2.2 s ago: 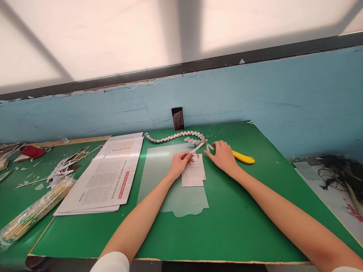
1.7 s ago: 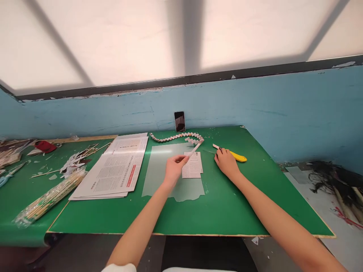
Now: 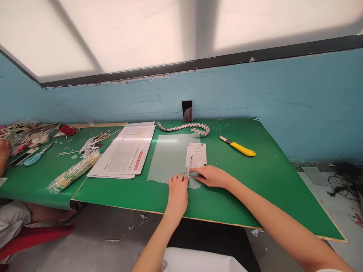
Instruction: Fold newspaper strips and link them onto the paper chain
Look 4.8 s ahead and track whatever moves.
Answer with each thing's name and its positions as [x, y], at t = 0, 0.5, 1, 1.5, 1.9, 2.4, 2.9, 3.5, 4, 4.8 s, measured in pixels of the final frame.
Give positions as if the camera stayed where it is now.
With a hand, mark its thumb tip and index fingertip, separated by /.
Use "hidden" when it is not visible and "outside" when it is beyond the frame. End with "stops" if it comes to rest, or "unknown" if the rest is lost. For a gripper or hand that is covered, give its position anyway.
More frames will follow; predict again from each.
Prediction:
folded newspaper strip: [189, 168] [190, 167] [189, 168] [189, 169] [189, 169] [190, 169] [190, 169] [191, 168] [190, 165] [201, 158]
clear plastic set square: [192, 175] [192, 175] [192, 169] [195, 165] [196, 165] [195, 165] [196, 164] [204, 158] [215, 150] [221, 151]
left hand: [183, 184]/[189, 180] [186, 181]/[189, 183] [187, 181]/[189, 184] [187, 180]/[188, 184] [188, 180]/[188, 184] [187, 181]/[188, 186] [186, 181]/[188, 187] [188, 181]/[189, 188] [188, 172]/[188, 173] [203, 162]/[202, 165]
right hand: [196, 178]/[189, 171] [195, 177]/[188, 173] [197, 172]/[190, 168] [197, 166]/[191, 163] [198, 167]/[192, 163] [193, 166]/[192, 164] [195, 166]/[195, 165] [204, 159]/[203, 157] [218, 152]/[216, 148] [201, 157]/[197, 158]

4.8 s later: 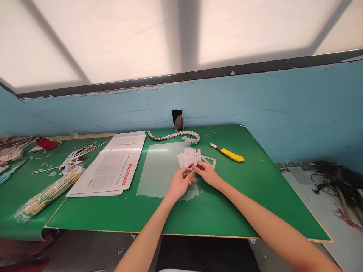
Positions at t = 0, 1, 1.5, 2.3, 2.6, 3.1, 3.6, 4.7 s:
folded newspaper strip: [193, 167] [187, 153] stops
left hand: [195, 171]/[194, 174] [191, 156]/[191, 152] [189, 154]/[189, 152] [192, 156]/[188, 154] [193, 156]/[187, 154] [193, 155]/[190, 155] [188, 151]/[189, 151] [188, 151]/[189, 153]
right hand: [192, 167]/[189, 168] [194, 152]/[188, 148] [195, 154]/[186, 151] [192, 151]/[192, 155] [192, 151]/[193, 155] [193, 149]/[194, 153] [191, 152]/[193, 155] [191, 152]/[193, 162]

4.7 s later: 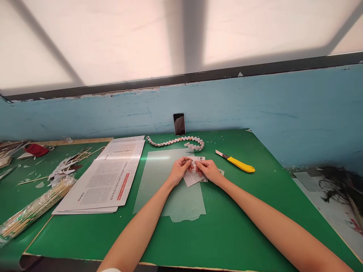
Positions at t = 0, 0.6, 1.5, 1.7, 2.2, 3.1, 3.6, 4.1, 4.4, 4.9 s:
right hand: [195, 162]/[197, 173] [194, 163]/[197, 173] [195, 162]/[199, 175] [195, 162]/[199, 175] [194, 164]/[198, 175] [194, 162]/[202, 173] [193, 165]/[193, 165] [194, 163]/[196, 165] [196, 161]/[196, 163] [197, 160]/[198, 162]

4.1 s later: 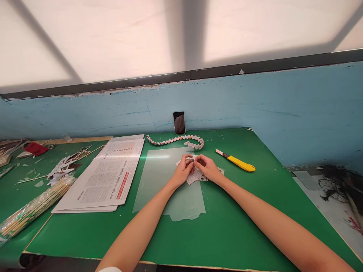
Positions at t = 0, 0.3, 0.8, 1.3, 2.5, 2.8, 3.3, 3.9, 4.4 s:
left hand: [194, 162]/[193, 158] [193, 161]/[194, 159] [196, 164]/[196, 160] [197, 166]/[197, 161] [193, 161]/[186, 153] [190, 161]/[183, 152] [192, 163]/[187, 153] [194, 165]/[190, 154] [192, 161]/[184, 154]

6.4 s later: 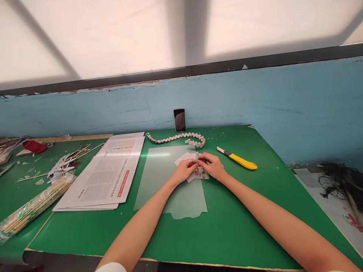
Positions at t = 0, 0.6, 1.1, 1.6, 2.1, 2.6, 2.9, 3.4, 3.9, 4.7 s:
right hand: [197, 160]/[198, 162] [201, 158]/[198, 158] [202, 158]/[199, 157] [202, 160]/[195, 159] [201, 162]/[194, 161] [199, 160]/[201, 162] [198, 159]/[201, 163] [198, 160]/[205, 167] [198, 160]/[203, 167] [198, 160]/[199, 164]

